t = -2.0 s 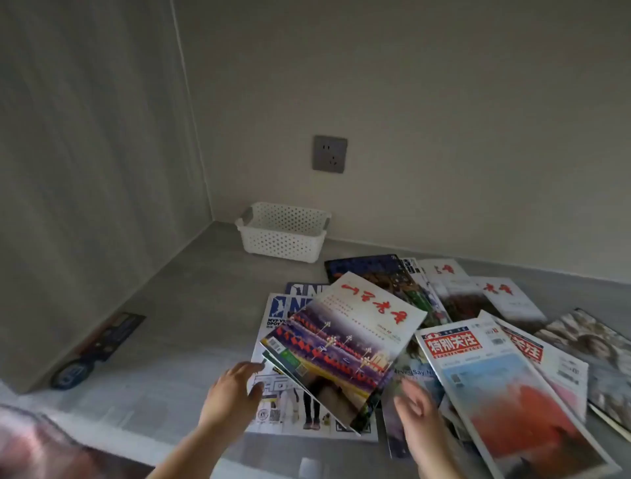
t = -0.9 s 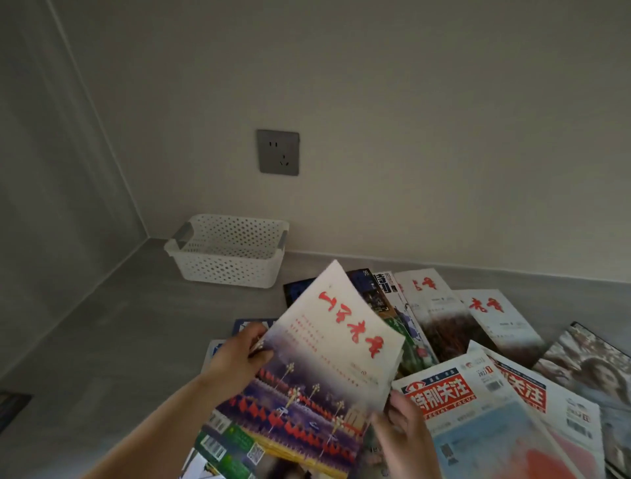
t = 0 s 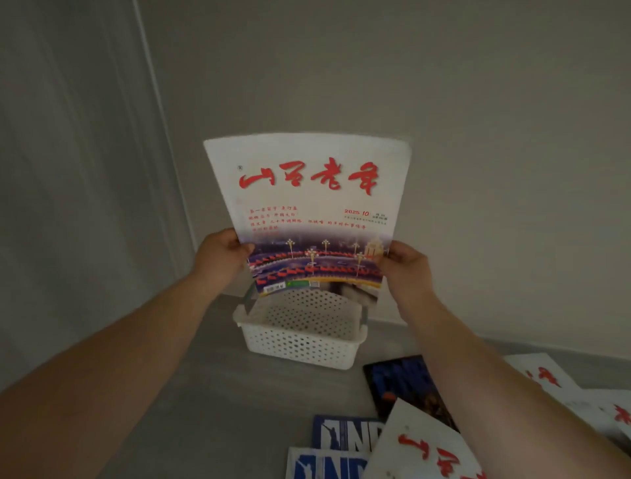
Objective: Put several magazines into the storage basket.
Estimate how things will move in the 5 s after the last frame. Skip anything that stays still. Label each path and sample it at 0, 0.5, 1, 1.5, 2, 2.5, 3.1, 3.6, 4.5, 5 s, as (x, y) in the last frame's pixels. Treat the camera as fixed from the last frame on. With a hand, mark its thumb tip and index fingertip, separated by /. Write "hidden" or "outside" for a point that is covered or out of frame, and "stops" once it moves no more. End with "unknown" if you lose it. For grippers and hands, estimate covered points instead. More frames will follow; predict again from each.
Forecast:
white magazine with purple street and red flags cover: (314, 217) (313, 249) (314, 249) (313, 248) (311, 256) (311, 256) (311, 256) (311, 256) (311, 256) hidden
white magazine with green landscape cover: (424, 449) (424, 449) (424, 449) (424, 449) (424, 449) outside outside (361, 351) (304, 245) (315, 257)
left hand: (250, 243)/(254, 234) (265, 264)/(267, 262) (264, 257)/(265, 255) (265, 254)/(259, 253) (286, 327)/(289, 334) outside outside/(360, 478) (280, 353)/(287, 321) (253, 251)/(254, 247) (264, 249)/(260, 246)
right hand: (371, 259)/(365, 243) (356, 276)/(348, 268) (355, 272)/(348, 271) (357, 269)/(364, 272) (391, 338)/(390, 342) outside outside (417, 390)/(415, 384) (347, 259)/(342, 262) (357, 265)/(362, 268)

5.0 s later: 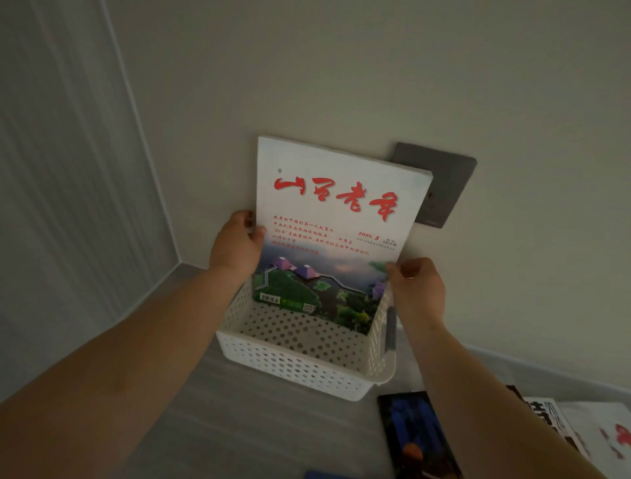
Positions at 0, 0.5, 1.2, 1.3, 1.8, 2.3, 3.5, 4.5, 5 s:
white magazine with green landscape cover: (330, 239) (332, 237) (358, 175) stops
Special Focus magazine with blue sky and red cloud cover: hidden hidden hidden hidden hidden hidden (504, 373) (318, 246) (320, 249)
left hand: (258, 220)/(254, 215) (254, 225)/(256, 226) outside outside outside outside (327, 281)/(344, 253) (258, 219)/(254, 208) (243, 231)/(246, 223)
right hand: (391, 260)/(396, 265) (396, 270)/(394, 269) outside outside outside outside (524, 369)/(499, 360) (362, 282)/(355, 277) (364, 280)/(368, 277)

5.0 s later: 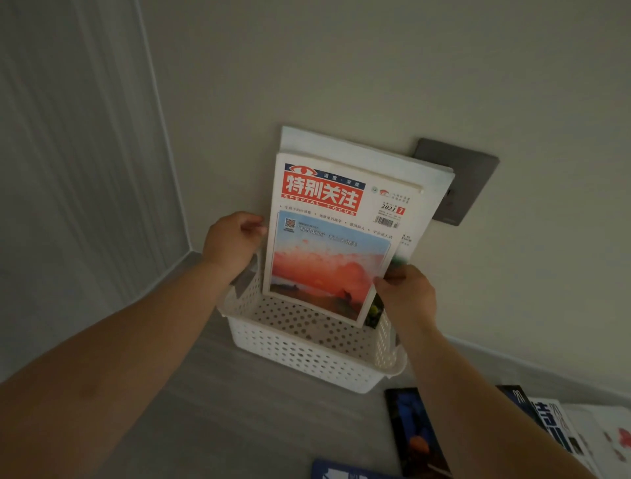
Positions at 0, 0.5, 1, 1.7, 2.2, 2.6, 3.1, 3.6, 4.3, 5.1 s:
Special Focus magazine with pink field cover: hidden hidden outside outside outside (438, 356) (326, 234) (332, 246) (335, 243) (335, 248)
left hand: (259, 221)/(261, 214) outside outside unknown
right hand: (376, 274)/(380, 272) outside outside unknown

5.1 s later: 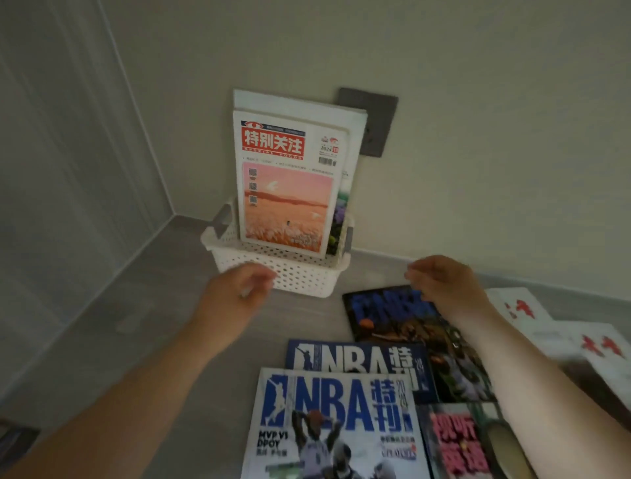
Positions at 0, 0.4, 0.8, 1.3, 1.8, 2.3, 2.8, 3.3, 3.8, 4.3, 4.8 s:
white NBA magazine with several players: (335, 435) outside outside outside (331, 246) (285, 143) (288, 184) (293, 180) (292, 180) (295, 178) (301, 180)
left hand: (272, 282)/(283, 281) outside/(265, 436) outside outside (217, 218)/(230, 197) (215, 136)/(216, 121) (233, 177)/(235, 169) (234, 165)/(237, 155) (236, 177)/(240, 177) (232, 182)/(234, 195) (227, 187)/(225, 177)
right hand: (404, 268)/(402, 268) outside outside outside/(436, 463) (407, 244)/(409, 241) (344, 164)/(343, 148) (334, 202)/(332, 194) (340, 191)/(339, 192) (343, 187)/(343, 197) (348, 191)/(343, 195) (370, 208)/(362, 205)

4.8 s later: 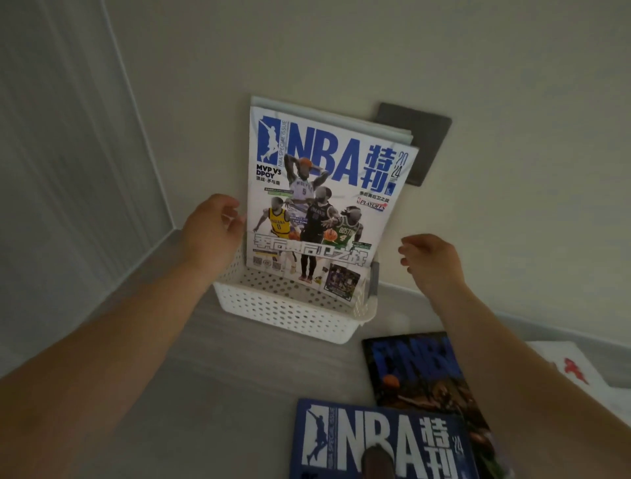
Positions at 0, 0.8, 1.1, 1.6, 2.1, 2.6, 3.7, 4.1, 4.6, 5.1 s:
navy NBA magazine with Wolves player: (383, 444) outside outside outside outside (318, 258) (302, 199) (302, 208) (320, 227) (320, 217)
left hand: (237, 211)/(235, 197) outside outside outside outside (203, 301)/(214, 234) (229, 214)/(239, 189) (222, 217)/(233, 198) (244, 216)/(253, 212) (246, 198)/(253, 191)
right hand: (404, 245)/(394, 239) outside outside outside outside (398, 313)/(398, 300) (347, 208)/(362, 176) (355, 207)/(372, 184) (379, 238)/(380, 221) (381, 227)/(384, 228)

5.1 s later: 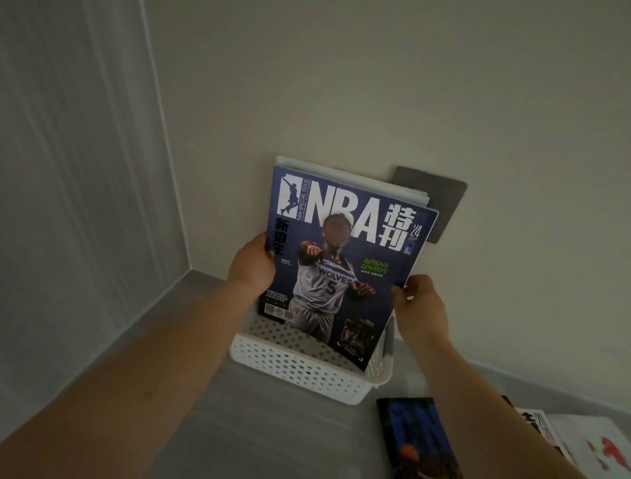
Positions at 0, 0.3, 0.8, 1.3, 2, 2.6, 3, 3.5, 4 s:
English magazine with woman and pink title: outside outside outside outside hidden hidden outside (318, 263) (315, 265)
left hand: (264, 246)/(270, 239) (265, 247)/(273, 242) (266, 248)/(272, 243) (295, 370)/(310, 355) outside outside (325, 413)/(323, 379) (258, 252)/(266, 244) (261, 257)/(263, 258)
right hand: (396, 282)/(400, 282) (397, 275)/(399, 287) (388, 278)/(392, 287) outside/(490, 462) outside outside outside (387, 307)/(376, 302) (366, 309)/(359, 300)

